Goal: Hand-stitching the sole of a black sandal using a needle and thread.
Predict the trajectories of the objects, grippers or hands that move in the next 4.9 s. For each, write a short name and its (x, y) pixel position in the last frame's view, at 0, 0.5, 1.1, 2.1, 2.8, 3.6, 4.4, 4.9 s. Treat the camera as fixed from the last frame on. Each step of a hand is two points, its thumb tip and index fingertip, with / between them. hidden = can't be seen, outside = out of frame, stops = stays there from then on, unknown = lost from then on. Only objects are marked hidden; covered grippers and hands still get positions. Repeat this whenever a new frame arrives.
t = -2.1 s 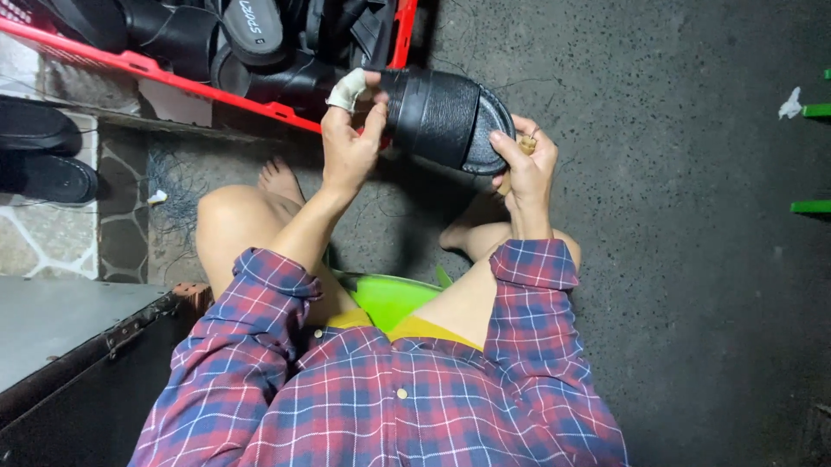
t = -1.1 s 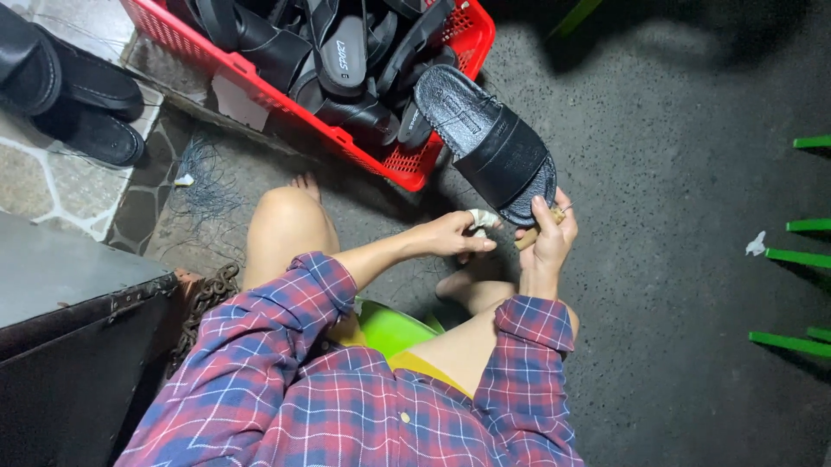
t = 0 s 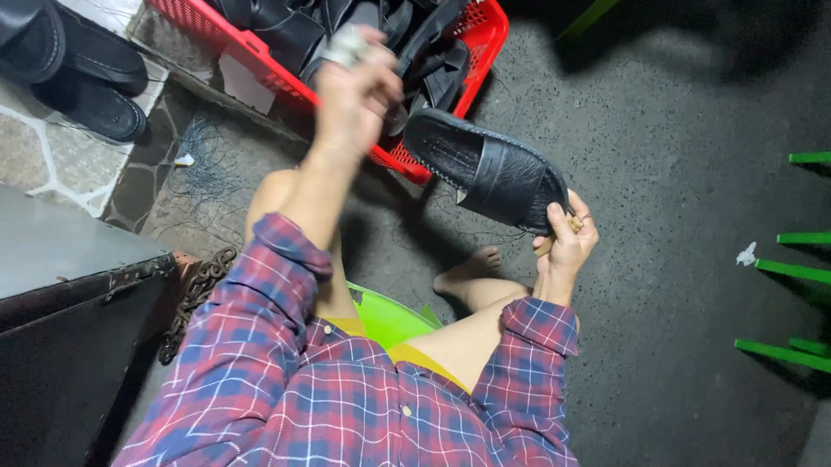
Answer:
black slide sandal: (487, 171) (511, 165) (517, 256) (411, 340) (423, 322) (431, 353) (424, 316) (430, 320)
wooden-handled stitching awl: (569, 226) (556, 248) (558, 332) (466, 306) (477, 278) hidden (479, 343) hidden
black stitching thread: hidden hidden hidden outside hidden hidden (388, 335) (388, 335)
left hand: (391, 65)/(377, 39) (438, 166)/(439, 159) (414, 311)/(394, 302) outside (398, 353)/(416, 326) (468, 338)/(479, 316) (468, 292)/(474, 277) (467, 293)/(479, 287)
right hand: (553, 205)/(567, 194) (562, 216)/(574, 215) (553, 307)/(571, 304) (439, 321)/(439, 295) (443, 284)/(448, 271) (479, 380)/(478, 352) (452, 329)/(476, 304) (475, 346)/(476, 313)

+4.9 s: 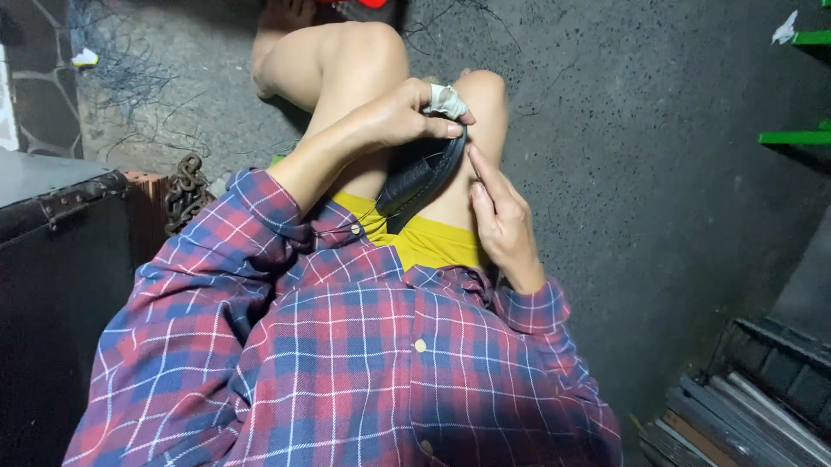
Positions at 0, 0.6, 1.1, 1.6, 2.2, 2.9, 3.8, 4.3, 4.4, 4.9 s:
black slide sandal: (422, 175) (420, 169) (424, 166) (432, 174) (436, 174) (451, 138) (449, 160) (448, 156) (451, 152) (452, 140)
wooden-handled stitching awl: hidden hidden hidden (515, 189) hidden hidden (498, 173) (514, 180) (531, 206) (510, 187)
black stitching thread: (377, 211) (377, 211) (377, 211) hidden hidden hidden (456, 154) (490, 169) (489, 169) (476, 167)
left hand: (458, 132)/(472, 121) (460, 139)/(476, 125) (466, 139)/(481, 125) (483, 154)/(492, 128) (492, 155)/(489, 127) (456, 183)/(439, 187) (462, 159)/(444, 144) (457, 122)/(441, 123) (452, 133)/(424, 139) (431, 143)/(410, 154)
right hand: (477, 189)/(472, 151) (491, 189)/(470, 154) (492, 191)/(475, 151) (506, 186)/(480, 164) (498, 181)/(479, 162) (486, 173)/(476, 160) (488, 173)/(473, 160) (541, 202)/(517, 178) (508, 209)/(510, 177) (476, 176)/(483, 165)

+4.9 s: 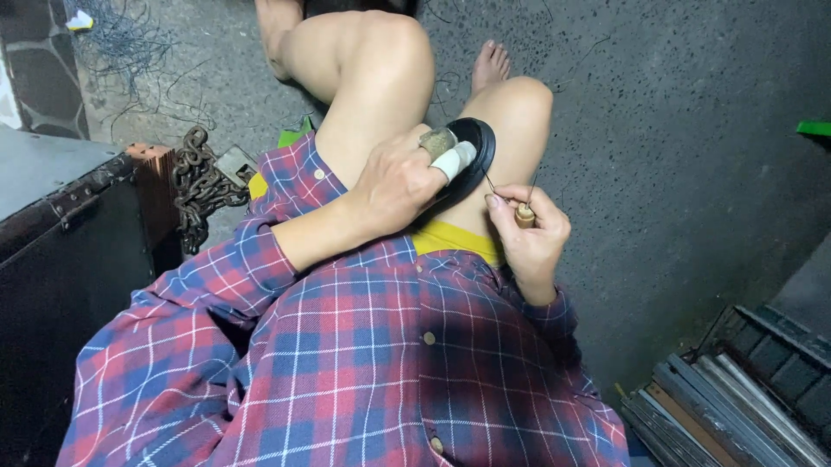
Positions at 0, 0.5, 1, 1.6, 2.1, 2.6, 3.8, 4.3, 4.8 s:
black slide sandal: (467, 162) (468, 154) (467, 153) (459, 167) (464, 170) (446, 174) stops
wooden-handled stitching awl: (525, 213) (514, 217) (495, 222) (676, 239) (520, 192) (518, 181) hidden (492, 165) (490, 166)
black stitching thread: (491, 185) (484, 192) (470, 200) (507, 169) (495, 173) (475, 143) hidden (432, 155) (436, 155)
left hand: (446, 163)/(423, 172) (452, 191)/(442, 191) (469, 185)/(446, 195) (455, 151)/(448, 160) (461, 166)/(448, 166) (519, 36)/(518, 50) unknown
right hand: (490, 197)/(498, 188) (479, 205)/(486, 204) (475, 205)/(473, 200) (678, 219)/(698, 177) (500, 189)/(514, 154) (481, 180)/(484, 189) (516, 204)/(498, 169) stops

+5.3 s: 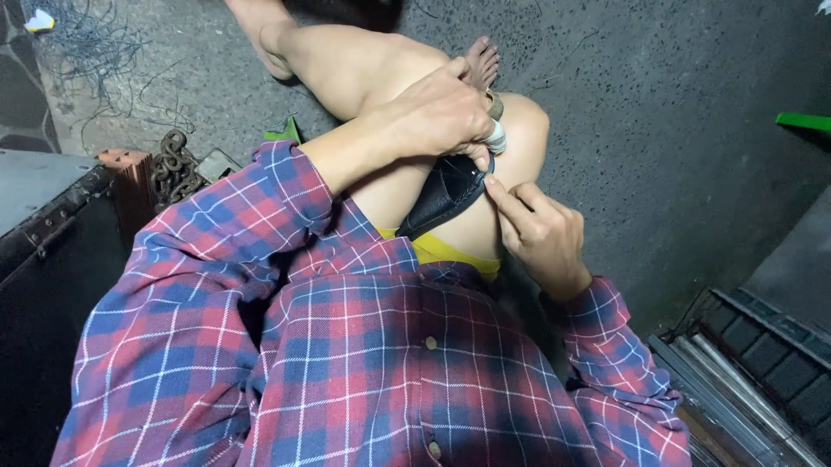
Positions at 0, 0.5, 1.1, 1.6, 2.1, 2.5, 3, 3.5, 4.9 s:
black slide sandal: (447, 192) (454, 203) (460, 225) (459, 218) (465, 209) (469, 190) (469, 197) (463, 208) (451, 202)
wooden-handled stitching awl: (484, 189) (481, 192) (486, 207) (490, 220) (535, 256) (504, 268) (481, 233) (660, 268) hidden
black stitching thread: (435, 175) (361, 126) (358, 160) (362, 156) (388, 163) (382, 156) (380, 153) (377, 148) (424, 160)
left hand: (495, 174)/(466, 147) (460, 200)/(436, 183) (472, 213)/(474, 204) (467, 206)/(471, 175) (446, 229)/(434, 229) (474, 228)/(449, 223) (456, 208)/(453, 215) (440, 192)/(458, 187) (384, 126)/(394, 133)
right hand: (505, 199)/(488, 182) (499, 218)/(493, 207) (502, 236)/(492, 223) (526, 252)/(505, 223) (507, 243)/(512, 229) (475, 248)/(475, 250) (495, 243)/(483, 228) (723, 216)/(731, 178) (544, 221)/(530, 192)

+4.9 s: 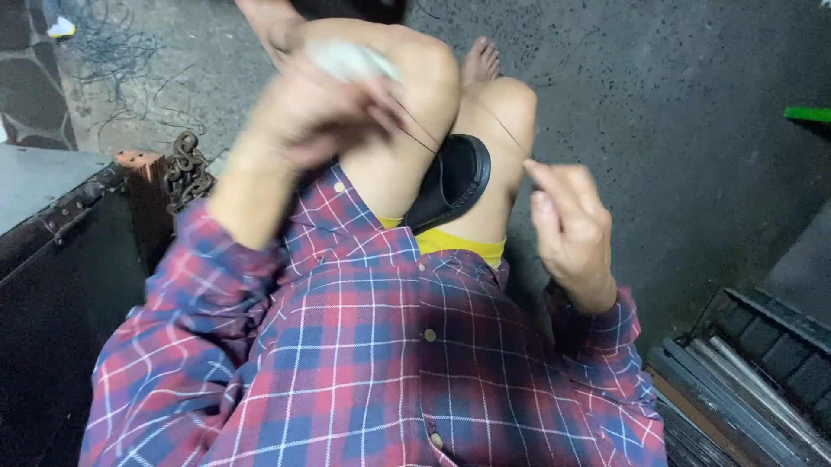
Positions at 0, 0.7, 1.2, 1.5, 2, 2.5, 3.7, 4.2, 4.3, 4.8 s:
black slide sandal: (451, 182) (466, 183) (467, 179) (466, 177) (462, 179) (459, 188) (467, 166) (467, 173) (464, 179) (465, 185)
wooden-handled stitching awl: hidden (491, 183) (486, 178) (483, 175) (478, 169) (520, 200) (512, 236) (488, 207) (497, 204) (544, 184)
black stitching thread: (422, 137) (371, 124) (373, 124) (375, 122) (366, 128) (361, 142) (378, 143) (369, 138) (510, 174) (508, 180)
left hand: (382, 103)/(393, 112) (476, 215)/(478, 136) (489, 209)/(484, 135) (493, 203)/(486, 128) (465, 191)/(444, 181) (470, 182)/(454, 182) (477, 206)/(449, 203) (459, 183)/(459, 190) (451, 173)/(450, 182) (447, 175)/(458, 169)
right hand: (542, 197)/(528, 169) (517, 210)/(496, 176) (520, 212)/(497, 175) (519, 188)/(492, 170) (506, 196)/(492, 185) (510, 202)/(494, 189) (482, 228)/(478, 227) (504, 209)/(493, 199) (586, 185)/(567, 176) (518, 182)/(525, 147)

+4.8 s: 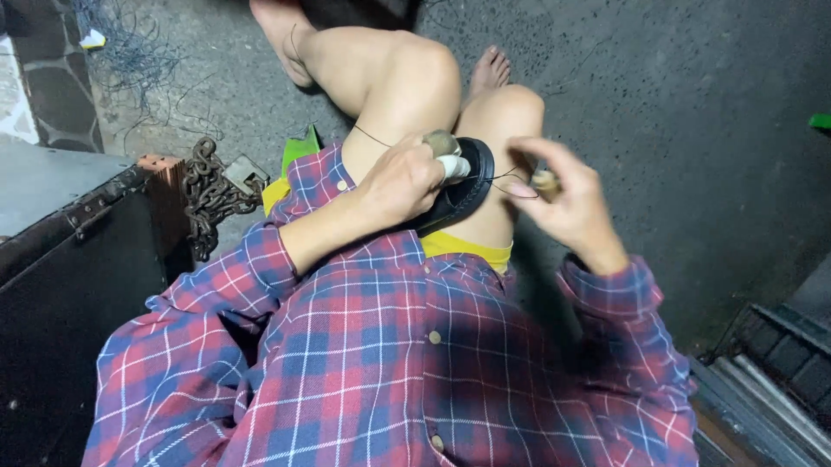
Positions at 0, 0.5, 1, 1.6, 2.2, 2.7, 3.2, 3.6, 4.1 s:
black slide sandal: (464, 184) (450, 183) (443, 195) (435, 196) (418, 197) (417, 222) (417, 222) (417, 222) (420, 207)
wooden-handled stitching awl: (543, 182) (525, 172) (493, 168) (503, 216) (466, 208) (493, 222) (457, 216) (469, 228) (484, 243)
black stitching thread: (506, 179) (473, 136) (435, 181) (435, 248) (339, 191) (302, 227) (338, 205) (317, 152) (303, 206)
left hand: (446, 174)/(457, 168) (510, 14)/(504, 26) (438, 14)/(447, 23) (403, 263)/(384, 270) (291, 207)/(268, 203) (422, 257)/(428, 247) (286, 129)/(281, 130) (360, 222)/(392, 184) (434, 227)/(434, 180)
right hand: (517, 181)/(523, 145) (484, 185)/(488, 187) (462, 171)/(472, 139) (487, 210)/(498, 178) (438, 217)/(452, 172) (461, 223)/(459, 189) (482, 237)/(463, 216) (473, 235)/(454, 216) (477, 237)/(448, 217)

